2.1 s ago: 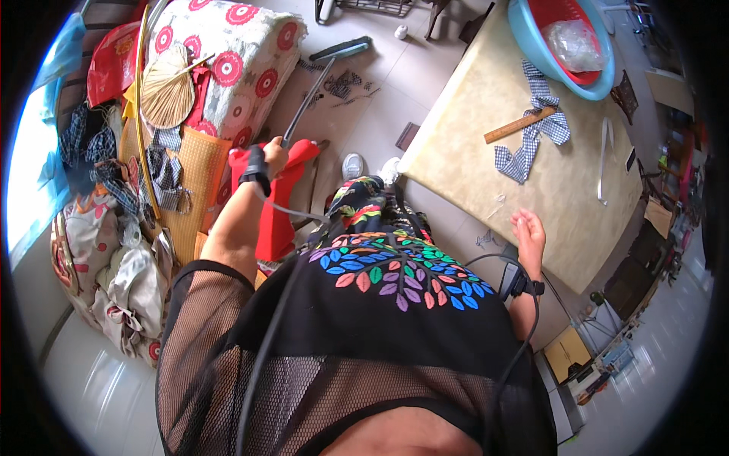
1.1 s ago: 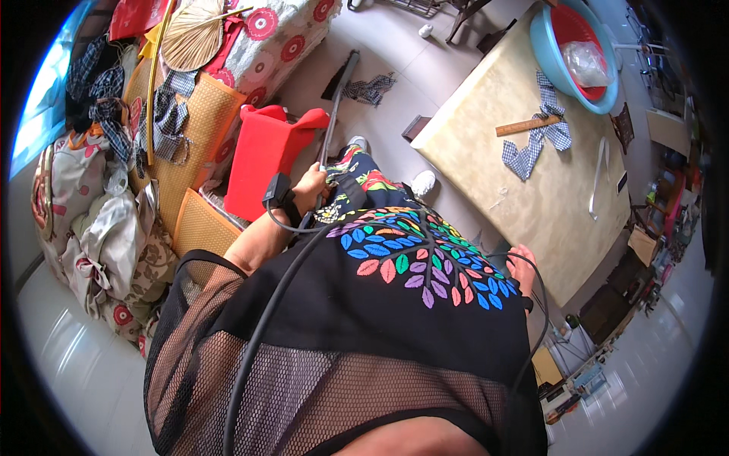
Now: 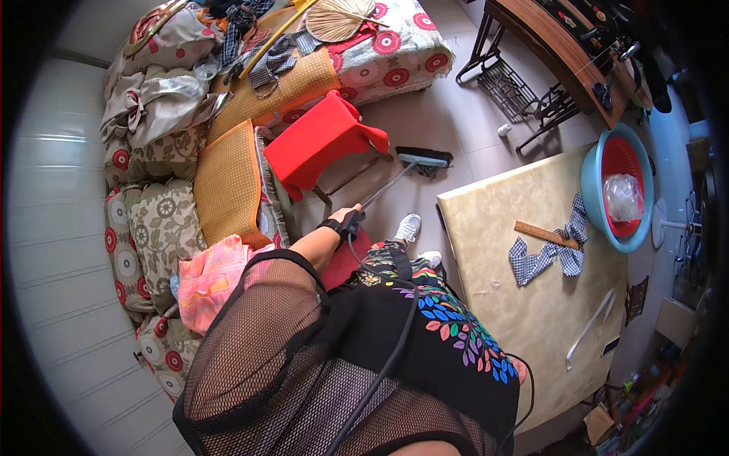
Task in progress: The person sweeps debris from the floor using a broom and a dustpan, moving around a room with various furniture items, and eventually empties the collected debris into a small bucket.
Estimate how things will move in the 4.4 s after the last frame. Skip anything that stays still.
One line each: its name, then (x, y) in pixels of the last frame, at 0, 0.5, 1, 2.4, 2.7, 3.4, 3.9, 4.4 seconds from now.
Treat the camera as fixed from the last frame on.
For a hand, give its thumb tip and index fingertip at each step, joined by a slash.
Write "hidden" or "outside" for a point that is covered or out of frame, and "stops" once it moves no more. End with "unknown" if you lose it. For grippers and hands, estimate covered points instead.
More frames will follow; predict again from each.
light blue broom with metal handle: (396, 178) (404, 219) (386, 259) (424, 370) (439, 350) (403, 388) (369, 378) (419, 398)
pile of checkered fabric scraps: (427, 170) (433, 201) (422, 235) (450, 339) (447, 342) (447, 342) (447, 342) (449, 349)
left hand: (357, 204)/(355, 218) (372, 257)/(372, 262) (342, 299)/(347, 297) (375, 378)/(379, 374) (367, 356)/(373, 350) (349, 410)/(348, 402) (365, 397)/(363, 398) (389, 416)/(388, 415)
right hand: (514, 360)/(517, 357) (531, 361)/(532, 356) (490, 387)/(492, 383) outside outside (466, 452)/(475, 449) (463, 452)/(469, 449) (456, 445)/(462, 443)

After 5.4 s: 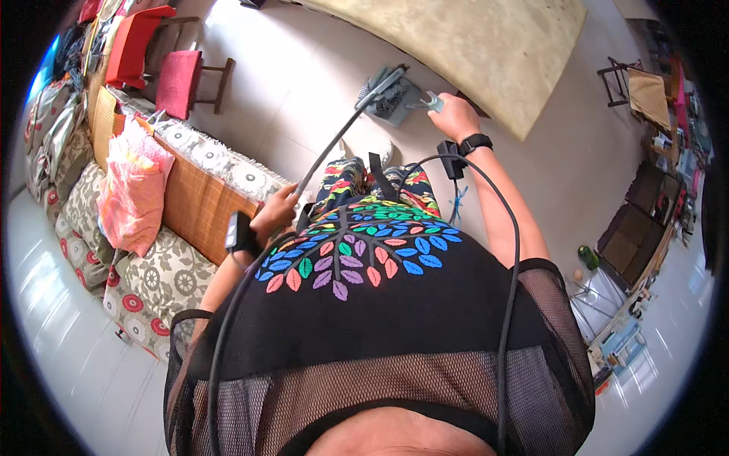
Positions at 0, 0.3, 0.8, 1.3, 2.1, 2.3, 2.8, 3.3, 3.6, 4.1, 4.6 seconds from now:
light blue broom with metal handle: (350, 123) (323, 84) (330, 117) (309, 163) (353, 179) (389, 184) (379, 138) (393, 195) (390, 227) (467, 224) (400, 218)
light blue long-handled dustpan: (391, 100) (403, 107) (410, 117) (419, 126) (417, 131) (422, 132) (431, 150) (466, 181) (475, 178) (483, 176) (482, 178)
pile of checkered fabric scraps: (382, 97) (391, 108) (405, 120) (403, 127) (411, 127) (418, 124) (426, 134) (455, 167) (458, 161) (465, 163) (465, 162)
left hand: (297, 191)/(303, 185) (288, 144)/(287, 138) (285, 168)/(285, 160) (302, 231)/(301, 226) (366, 245)/(365, 241) (390, 239)/(385, 235) (372, 190)/(368, 194) (372, 254)/(367, 252) (386, 289)/(380, 282) (465, 272)/(461, 272) (410, 261)/(408, 259)
right hand: (435, 113)/(441, 107) (468, 149)/(472, 136) (474, 150)/(477, 139) (476, 148)/(478, 139) (467, 144)/(472, 134) (473, 144)/(478, 140) (511, 206)/(515, 195) (534, 227)/(538, 217) (537, 208)/(538, 198) (534, 202)/(534, 190) (535, 216)/(535, 206)

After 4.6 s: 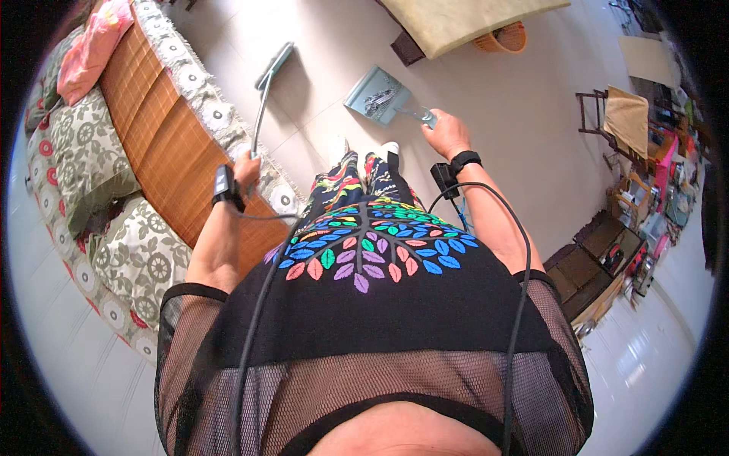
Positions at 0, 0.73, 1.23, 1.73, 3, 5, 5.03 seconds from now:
light blue broom with metal handle: (263, 103) (357, 115) (433, 109) (493, 59) (509, 59) (482, 80) (485, 83)
light blue long-handled dustpan: (379, 97) (433, 123) (530, 161) (563, 140) (615, 83) (620, 134) (617, 137)
pile of checkered fabric scraps: (378, 100) (413, 116) (492, 141) (528, 130) (580, 72) (536, 59) (536, 59)
left hand: (259, 157)/(261, 159) (280, 189)/(278, 176) (384, 153)/(380, 157) (491, 99)/(490, 99) (490, 86)/(488, 84) (443, 98)/(434, 93) (448, 99)/(439, 93)
right hand: (426, 124)/(429, 115) (479, 165)/(482, 162) (546, 211)/(544, 212) (579, 209)/(575, 210) (595, 169)/(603, 156) (601, 180)/(598, 175) (602, 180)/(597, 176)

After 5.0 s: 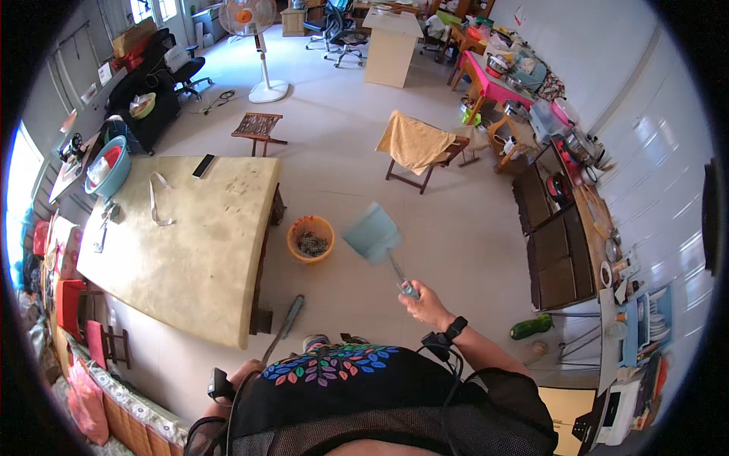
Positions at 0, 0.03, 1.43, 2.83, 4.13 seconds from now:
light blue broom with metal handle: (280, 333) (281, 335) (342, 312) (370, 303) (384, 153)
light blue long-handled dustpan: (374, 236) (376, 242) (361, 303) (350, 304) (345, 164)
left hand: (266, 377)/(263, 375) (266, 377)/(263, 375) (334, 310)/(336, 312) (321, 283)/(327, 293) (288, 234)/(290, 233)
right hand: (401, 299)/(403, 289) (402, 297)/(404, 291) (341, 329)/(348, 304) (371, 310)/(370, 297) (385, 157)/(383, 149)

